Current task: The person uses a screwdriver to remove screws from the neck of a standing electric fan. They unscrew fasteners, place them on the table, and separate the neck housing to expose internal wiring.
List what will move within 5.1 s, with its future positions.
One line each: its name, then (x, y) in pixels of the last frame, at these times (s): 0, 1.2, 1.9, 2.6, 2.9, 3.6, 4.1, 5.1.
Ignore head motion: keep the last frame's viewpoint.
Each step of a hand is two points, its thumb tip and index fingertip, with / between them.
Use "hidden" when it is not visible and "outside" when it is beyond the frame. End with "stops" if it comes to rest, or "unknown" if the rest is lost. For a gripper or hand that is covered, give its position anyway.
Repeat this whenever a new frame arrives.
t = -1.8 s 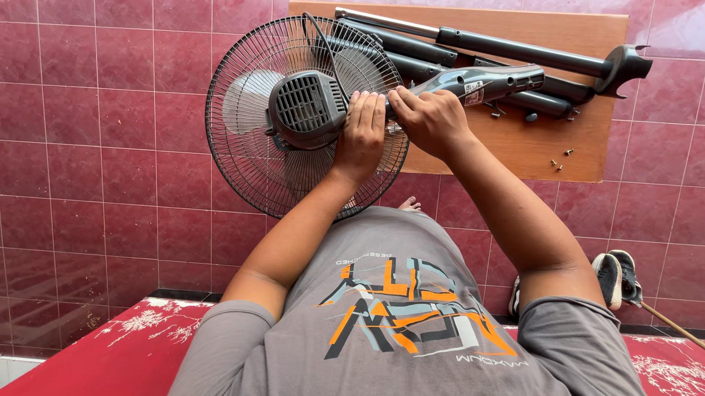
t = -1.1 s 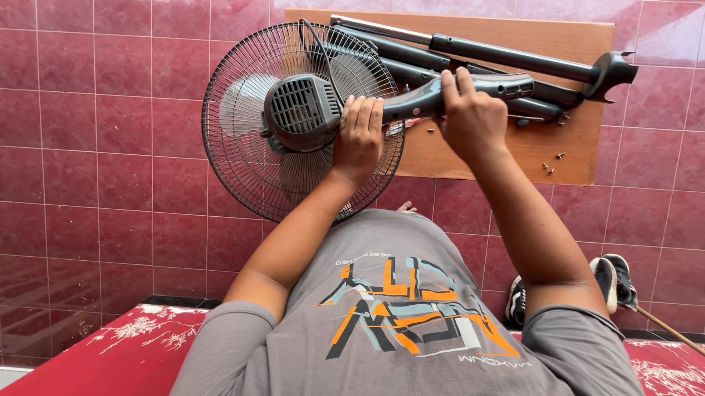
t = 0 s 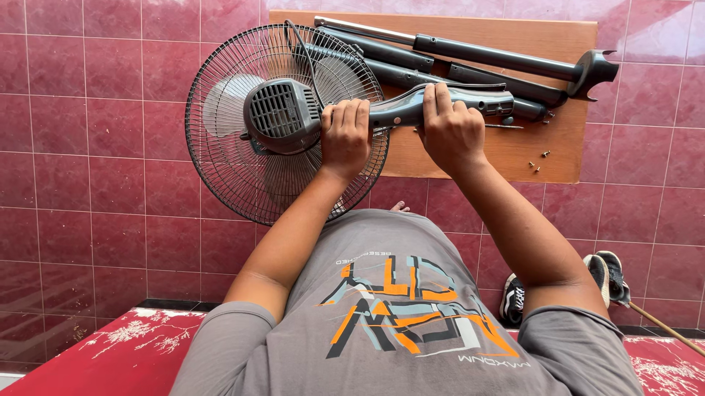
dark grey fan neck cover with label: (436, 105) (434, 113) (431, 110) (428, 114) (427, 125) (434, 118) (438, 104) (449, 112)
black-handled screwdriver: (488, 124) (487, 134) (487, 163) (500, 149) (492, 169) (496, 162) (498, 142) (508, 151)
left hand: (360, 120)/(365, 100) (361, 110)/(364, 93) (360, 112)/(363, 93) (380, 114)/(377, 94) (377, 114)/(377, 94) (384, 124)/(381, 96) (382, 120)/(379, 97) (385, 123)/(372, 92)
right hand: (422, 118)/(433, 85) (417, 125)/(431, 90) (472, 140)/(490, 133) (485, 127)/(497, 107) (481, 147)/(490, 131) (491, 135)/(499, 118) (494, 111)/(507, 90) (510, 119)/(510, 111)

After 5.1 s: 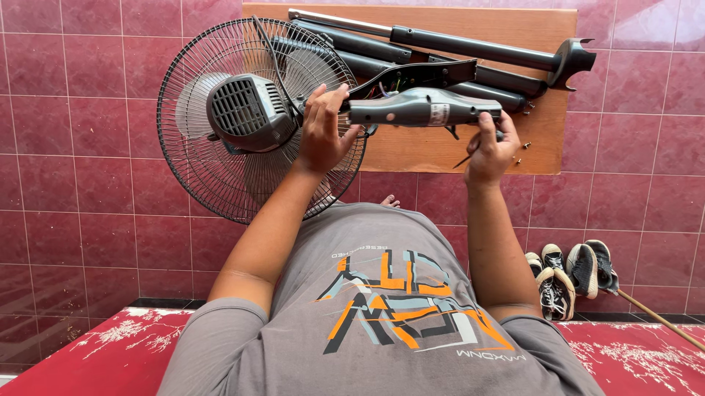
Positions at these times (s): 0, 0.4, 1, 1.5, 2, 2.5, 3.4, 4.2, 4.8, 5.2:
black electric fan head with wire cage: (253, 116) (255, 117) (264, 116) (267, 117) (265, 121) (268, 121) (274, 118) (277, 116) stops
dark grey fan neck cover with label: (424, 108) (439, 109) (438, 105) (437, 104) (450, 102) (458, 104) (435, 101) (437, 100) (437, 94) (438, 90)
black-handled screwdriver: (485, 146) (492, 152) (492, 149) (491, 147) (480, 148) (480, 150) (500, 138) (515, 130) (515, 117) (509, 110)
left hand: (361, 119)/(344, 89) (354, 114)/(336, 81) (350, 117)/(348, 109) (352, 119)/(348, 92) (367, 121)/(362, 108) (367, 121)/(357, 95) (357, 122)/(344, 87) stops
right hand: (486, 115)/(486, 106) (498, 116)/(492, 115) (497, 113)/(495, 109) (495, 112)/(495, 107) (499, 106)/(491, 115) (502, 109)/(491, 114) (499, 107)/(508, 98) (500, 102)/(519, 92) (500, 91)/(510, 79) (498, 84)/(502, 72)

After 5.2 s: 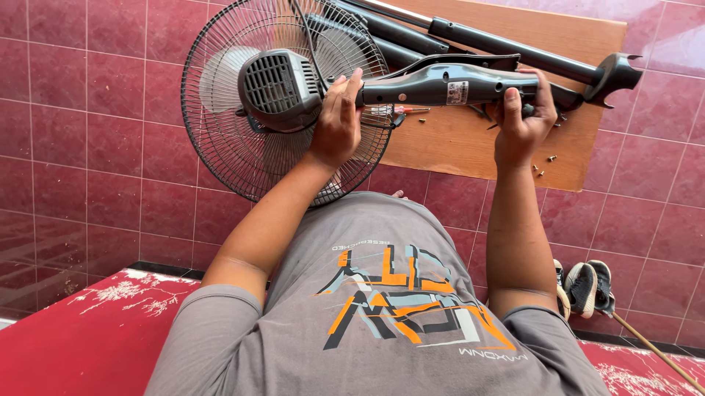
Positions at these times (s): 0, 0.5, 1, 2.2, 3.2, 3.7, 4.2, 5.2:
dark grey fan neck cover with label: (448, 86) (450, 83) (448, 85) (461, 141) (462, 147) (461, 146) (448, 117) (440, 63)
black-handled screwdriver: (519, 114) (512, 113) (514, 115) (502, 155) (501, 158) (500, 158) (505, 142) (512, 72)
left hand: (358, 106)/(356, 74) (363, 108)/(361, 76) (363, 107)/(366, 78) (398, 165)/(396, 135) (403, 177)/(406, 158) (403, 176)/(407, 154) (391, 129)/(392, 106) (372, 100)/(367, 69)
right hand: (511, 86)/(517, 74) (511, 80)/(518, 63) (514, 84)/(522, 68) (521, 144)/(530, 116) (518, 151)/(532, 115) (518, 144)/(529, 110) (519, 103)/(512, 106) (509, 33)/(502, 34)

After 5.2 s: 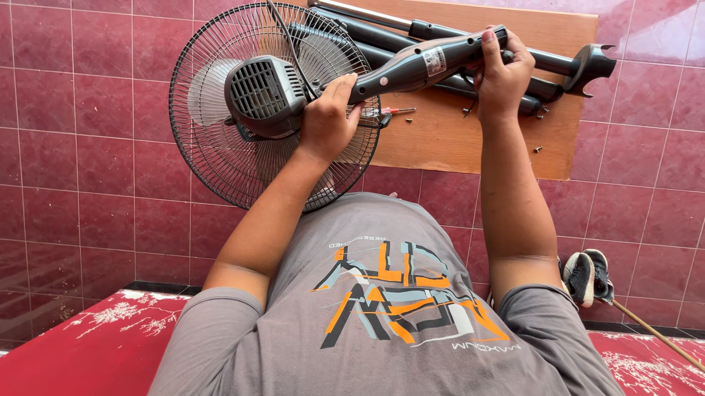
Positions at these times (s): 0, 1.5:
black-handled screwdriver: (497, 69) (515, 76)
right hand: (490, 31)/(484, 33) (499, 49)/(501, 43)

